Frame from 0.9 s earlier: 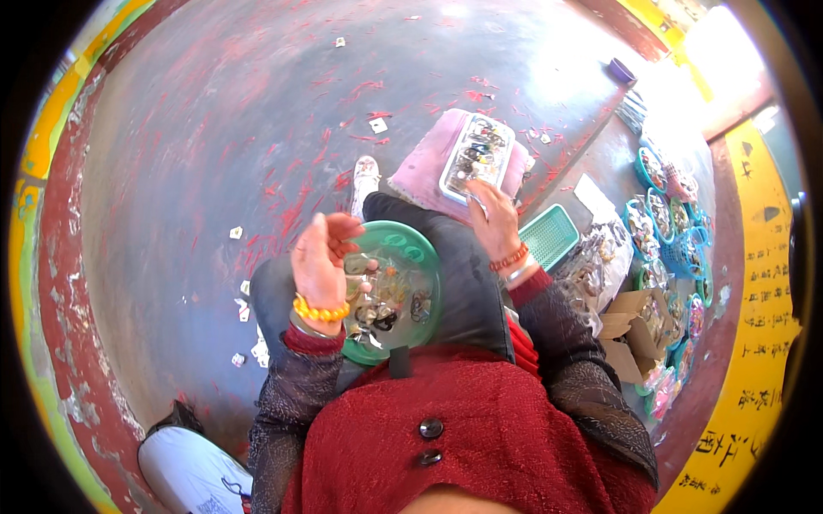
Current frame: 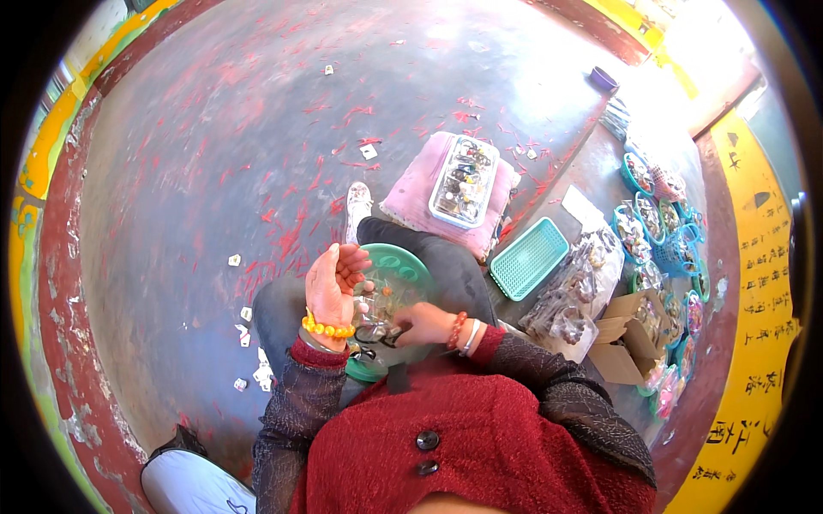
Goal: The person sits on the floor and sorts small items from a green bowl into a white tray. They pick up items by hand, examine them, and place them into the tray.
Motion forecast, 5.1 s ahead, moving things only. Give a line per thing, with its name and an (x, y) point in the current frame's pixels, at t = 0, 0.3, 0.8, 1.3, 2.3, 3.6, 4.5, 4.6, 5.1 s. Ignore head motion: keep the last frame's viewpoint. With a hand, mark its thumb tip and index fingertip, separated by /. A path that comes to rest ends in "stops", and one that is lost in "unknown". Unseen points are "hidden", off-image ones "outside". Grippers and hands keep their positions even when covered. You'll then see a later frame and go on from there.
bagged black hair tie with white ornaments: (391, 334) (413, 256) (398, 260) (414, 268) (426, 273) (424, 306) (466, 207) stops
left hand: (332, 248)/(351, 248) (349, 250)/(368, 255) (383, 264)/(391, 252) (403, 276)/(410, 272) (398, 268)/(409, 280) (404, 289)/(403, 314) (397, 271)/(403, 289) (399, 273)/(404, 290) (404, 277)/(408, 293)
right hand: (398, 343)/(397, 329) (428, 274)/(425, 257) (435, 264)/(437, 244) (437, 259)/(433, 264) (450, 251)/(445, 256) (442, 285)/(425, 277) (483, 211)/(480, 210) (480, 206)/(478, 205) (478, 203)/(480, 202)

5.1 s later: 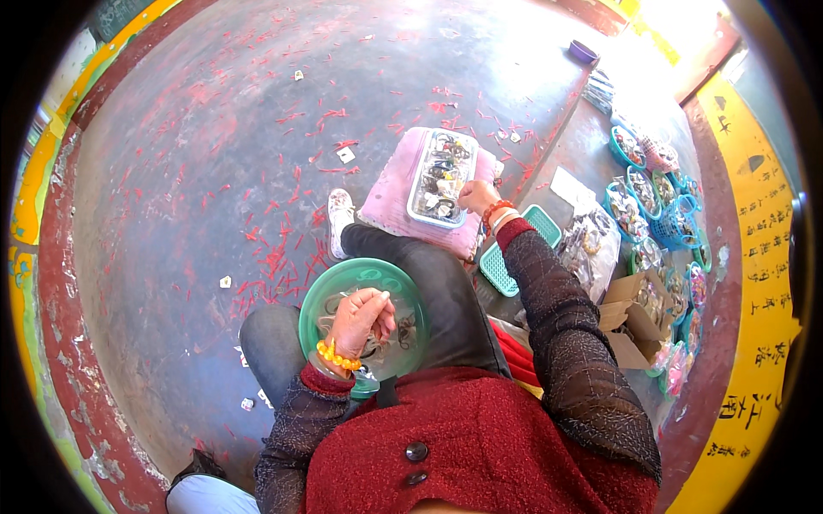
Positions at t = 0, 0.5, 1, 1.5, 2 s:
left hand: (383, 294)/(389, 310) (323, 277)/(338, 288) (277, 271)/(290, 279) (303, 271)/(316, 281) (305, 273)/(318, 282)
right hand: (459, 200)/(461, 198) (423, 249)/(422, 246) (376, 317)/(369, 300) (354, 310)/(360, 298) (369, 308)/(372, 297)

